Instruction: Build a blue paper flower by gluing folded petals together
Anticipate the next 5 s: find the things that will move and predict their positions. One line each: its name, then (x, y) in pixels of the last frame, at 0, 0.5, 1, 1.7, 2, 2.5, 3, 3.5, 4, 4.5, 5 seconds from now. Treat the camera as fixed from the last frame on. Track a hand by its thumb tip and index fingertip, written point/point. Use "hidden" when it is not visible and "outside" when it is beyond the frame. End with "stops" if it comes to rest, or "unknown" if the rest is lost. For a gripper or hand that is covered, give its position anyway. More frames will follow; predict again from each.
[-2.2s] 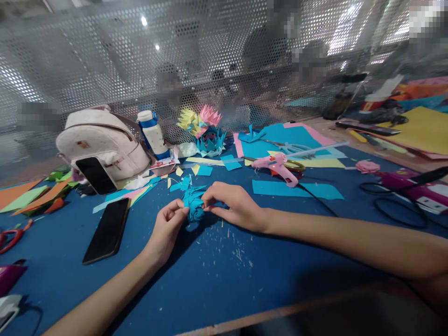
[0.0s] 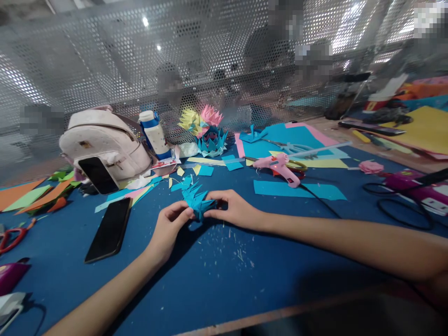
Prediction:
blue paper flower ring: (197, 203) (201, 206) (201, 203) (211, 184) (213, 196) stops
folded blue paper petal: hidden hidden hidden (185, 195) (188, 197) (198, 209) (213, 227) (218, 232) (228, 222) (225, 218) (222, 213)
left hand: (197, 210)/(198, 212) (201, 213)/(197, 218) (203, 214)/(197, 217) (179, 196)/(181, 195) (186, 203)/(185, 201) (183, 198)/(182, 201) (204, 228)/(206, 229) (211, 230)/(210, 233) (226, 212)/(225, 213) (230, 216)/(226, 209) (227, 216)/(223, 221)
right hand: (202, 215)/(200, 213) (203, 225)/(201, 220) (201, 224)/(199, 219) (211, 196)/(209, 189) (208, 207)/(209, 199) (221, 166)/(218, 176) (204, 223)/(207, 220) (215, 229)/(221, 231) (227, 224)/(231, 221) (231, 224)/(232, 222) (227, 217)/(231, 218)

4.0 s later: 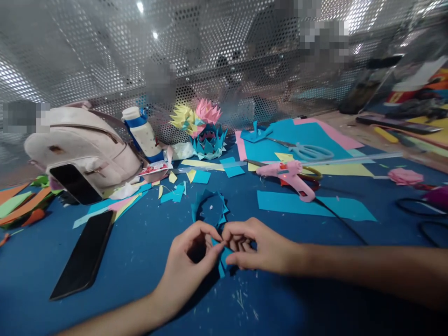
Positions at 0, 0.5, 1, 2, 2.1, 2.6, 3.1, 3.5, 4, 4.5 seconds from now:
blue paper flower ring: (210, 209) (210, 209) (210, 209) (210, 209) (210, 209) (205, 213) (203, 215) (203, 216) (192, 211) (194, 200)
folded blue paper petal: (223, 257) (218, 248) (215, 241) (225, 258) (226, 259) (210, 215) (209, 221) (207, 220) (202, 217) (202, 206)
left hand: (221, 241)/(219, 242) (225, 248)/(220, 236) (222, 247)/(216, 252) (229, 263)/(216, 272) (229, 270)/(218, 257) (210, 229)/(203, 226) (207, 229)/(201, 230) (203, 223)/(199, 225) (190, 211)/(186, 207) (202, 217)/(200, 218)
right hand: (221, 262)/(227, 254) (226, 257)/(228, 255) (221, 253)/(227, 249) (226, 267)/(225, 261) (225, 257)/(227, 257) (214, 208)/(215, 207) (212, 224)/(214, 223) (208, 225)/(211, 226) (202, 226)/(209, 223) (197, 210)/(204, 204)

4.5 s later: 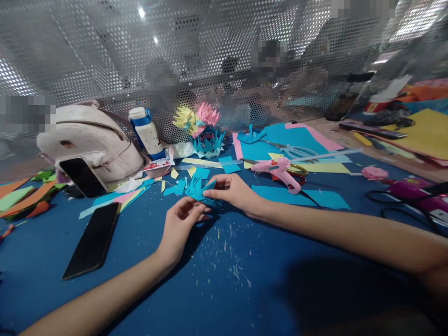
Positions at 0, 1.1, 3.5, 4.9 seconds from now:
blue paper flower ring: (197, 191) (202, 193) (192, 198) (202, 210)
folded blue paper petal: (206, 191) (204, 197) (232, 216) hidden
pink hot glue gun: (279, 170) (279, 170) (271, 164) hidden
left hand: (205, 203)/(202, 205) (197, 200)/(196, 200) (185, 206)/(188, 212) (192, 222)/(202, 222)
right hand: (201, 196)/(206, 193) (200, 197)/(209, 199) (269, 173)/(271, 172) unknown

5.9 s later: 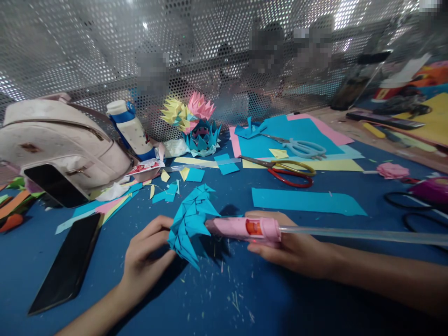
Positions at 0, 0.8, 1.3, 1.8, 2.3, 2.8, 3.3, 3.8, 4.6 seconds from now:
pink hot glue gun: (252, 230) (253, 226) (253, 226) (254, 223) (255, 222) (254, 225) (254, 233) (254, 240) (253, 244)
right hand: (247, 241)/(255, 245) (248, 239)/(254, 240) (246, 239)/(252, 242) (248, 236)/(245, 238) (247, 238)/(247, 239) (247, 237)/(254, 242) (246, 241)/(266, 245) (249, 244)/(270, 247) (247, 250)/(265, 253)

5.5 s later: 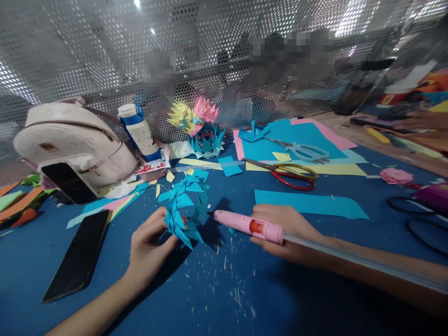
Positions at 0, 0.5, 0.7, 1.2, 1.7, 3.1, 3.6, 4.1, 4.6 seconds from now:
folded blue paper petal: (233, 221) (233, 221) (233, 221) (233, 221) (226, 221) (225, 228) (224, 227) (224, 225) (220, 222)
pink hot glue gun: (254, 228) (264, 173) (269, 175) (281, 187) stops
right hand: (249, 232)/(263, 234) (262, 180)/(279, 189) (269, 183)/(279, 190) (287, 233)/(285, 225) (228, 228)/(226, 216) (225, 231)/(228, 228) (228, 232)/(225, 227) (229, 232)/(229, 229) (226, 230)/(229, 229)

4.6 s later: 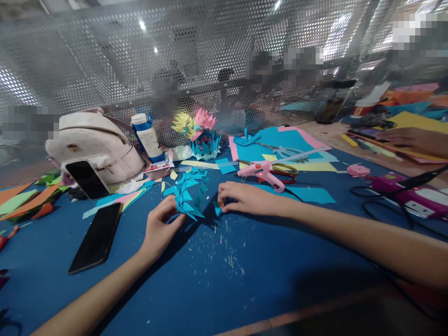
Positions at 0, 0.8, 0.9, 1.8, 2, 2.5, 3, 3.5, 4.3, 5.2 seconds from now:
right hand: (222, 211)/(225, 212) (221, 213)/(223, 209) (220, 214)/(221, 210) (217, 213)/(211, 204) (215, 212)/(215, 207) (215, 204)/(217, 198) (216, 205)/(217, 203) (214, 205)/(217, 205) (215, 208)/(215, 205) (217, 213)/(219, 211)

